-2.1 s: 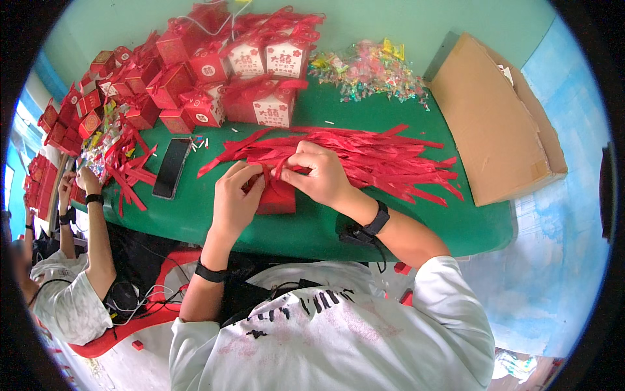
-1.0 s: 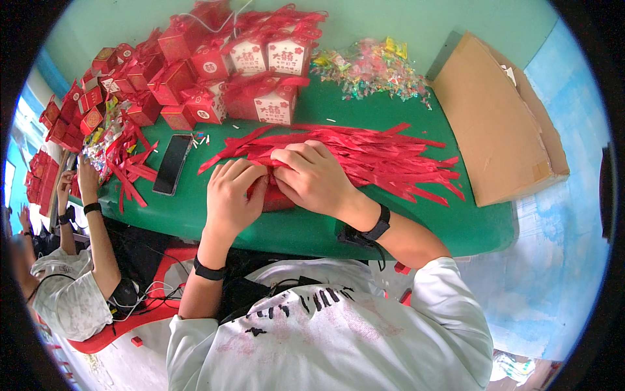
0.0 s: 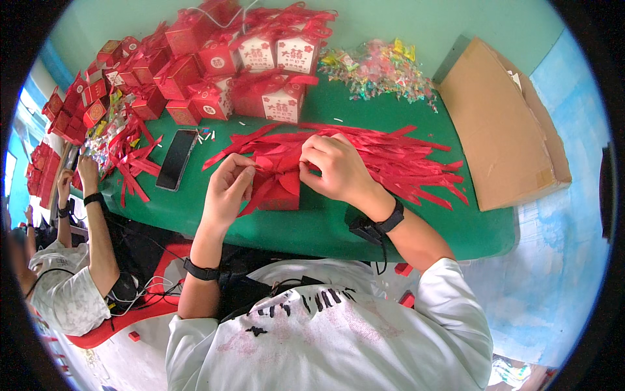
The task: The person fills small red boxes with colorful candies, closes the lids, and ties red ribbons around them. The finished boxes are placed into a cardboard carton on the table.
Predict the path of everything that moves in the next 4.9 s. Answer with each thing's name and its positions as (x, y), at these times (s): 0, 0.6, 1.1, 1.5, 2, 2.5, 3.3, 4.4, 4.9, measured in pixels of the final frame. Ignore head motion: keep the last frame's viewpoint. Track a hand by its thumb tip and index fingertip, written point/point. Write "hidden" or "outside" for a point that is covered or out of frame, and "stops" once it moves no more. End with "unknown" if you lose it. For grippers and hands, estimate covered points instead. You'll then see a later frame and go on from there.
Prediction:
red gift box with bow: (276, 184) (275, 183) (277, 185) (278, 189) (277, 188) (274, 189) (228, 129) (248, 67) (248, 67)
red satin ribbon: (274, 174) (273, 175) (276, 177) (276, 180) (276, 180) (274, 182) (219, 121) (246, 53) (246, 53)
left hand: (251, 167)/(255, 166) (243, 175)/(248, 175) (246, 177)/(251, 177) (250, 179)/(252, 178) (254, 184)/(248, 187) (249, 189)/(244, 187) (222, 154)/(207, 97) (249, 178)/(251, 173) (252, 186)/(251, 181)
right hand: (307, 166)/(308, 164) (305, 171)/(307, 166) (304, 155)/(297, 165) (295, 170)/(307, 169) (300, 172)/(307, 170) (296, 171)/(305, 171) (296, 162)/(299, 158) (375, 74)/(372, 74) (519, 102)/(522, 104)

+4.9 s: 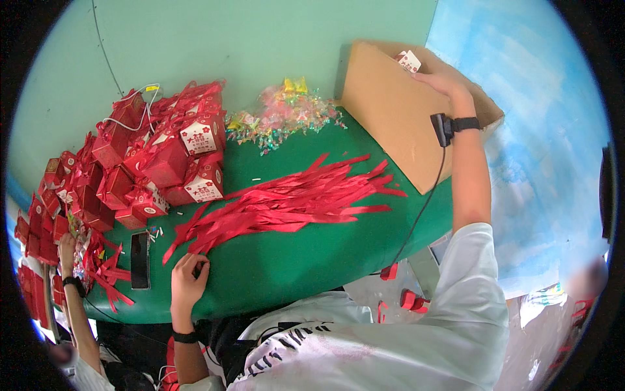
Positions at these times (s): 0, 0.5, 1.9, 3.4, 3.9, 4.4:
brown cardboard carton: (415, 109) (412, 94) (425, 99) (419, 92) stops
right hand: (413, 77)/(418, 76) (390, 104)/(390, 100) (390, 87)/(392, 88) (376, 95)/(381, 94) (412, 97)/(422, 90) (444, 62)/(448, 61)

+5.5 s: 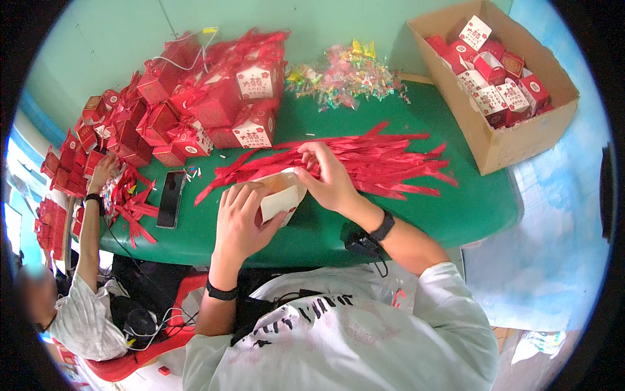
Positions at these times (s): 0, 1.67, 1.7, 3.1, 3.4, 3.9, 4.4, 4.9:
red and white gift box: (278, 197) (260, 209) (258, 209) (242, 208) (246, 209) (256, 210) (253, 209) (258, 207)
left hand: (280, 212)/(268, 188) (270, 223)/(250, 206) (271, 224)/(251, 207) (262, 229)/(253, 215) (247, 227)/(239, 211) (267, 240)/(237, 184) (268, 237)/(241, 185) (268, 235)/(245, 189)
right hand: (297, 169)/(301, 151) (463, 389)/(433, 375) outside/(425, 371) (274, 199)/(269, 189) (275, 211)/(251, 184) (267, 231)/(259, 181) (269, 213)/(259, 173) (337, 112)/(341, 109)

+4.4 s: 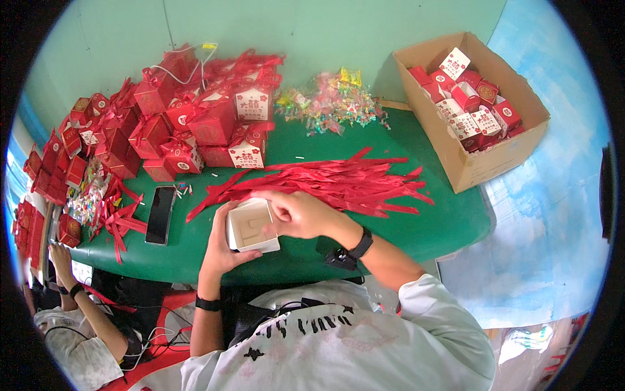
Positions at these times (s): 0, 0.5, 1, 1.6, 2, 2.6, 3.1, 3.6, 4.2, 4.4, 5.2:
pink and yellow wrapped candies: hidden hidden hidden (307, 111) (303, 125) (323, 124) (309, 132) (262, 207) (264, 218) (261, 231) (261, 231)
right hand: (265, 231)/(255, 192) (323, 136)/(326, 133) (307, 136)/(306, 125) (303, 112)/(303, 108) (299, 131)/(297, 129) (319, 127)/(316, 126) (306, 130)/(301, 133) (260, 216)/(241, 210) (265, 226)/(244, 215) (261, 210)/(241, 196) (332, 144)/(326, 124)

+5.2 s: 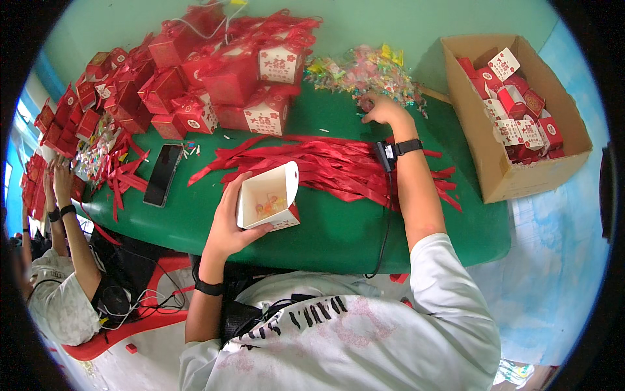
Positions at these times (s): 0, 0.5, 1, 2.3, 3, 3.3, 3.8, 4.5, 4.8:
red and blue wrapped candies: (365, 106) (358, 84) (266, 198) stops
orange and multicolored wrapped candies: hidden hidden hidden hidden (360, 100) (362, 102) (360, 105) (345, 81) (273, 153)
right hand: (362, 122)/(359, 100) (357, 93)/(352, 74) (292, 166)/(263, 132) (317, 130)/(315, 118) (362, 107)/(358, 89) (360, 108)/(361, 102) (357, 109)/(361, 100) (348, 85)/(345, 76) (288, 155)/(272, 144)

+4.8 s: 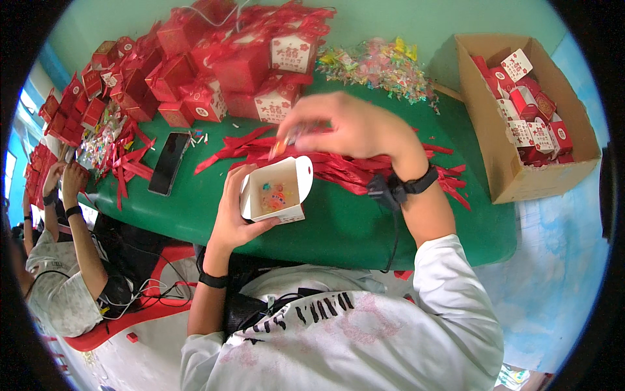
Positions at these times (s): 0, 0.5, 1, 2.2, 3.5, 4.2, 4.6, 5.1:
orange and multicolored wrapped candies: (285, 143) (285, 199) (288, 197) (291, 200) hidden hidden hidden hidden
right hand: (300, 146)/(284, 134) (293, 164)/(269, 146) (308, 154)/(304, 142) (316, 163)/(283, 172) (294, 181)/(273, 168) (333, 109)/(324, 96) (315, 120)/(313, 111) (305, 126)/(307, 119)

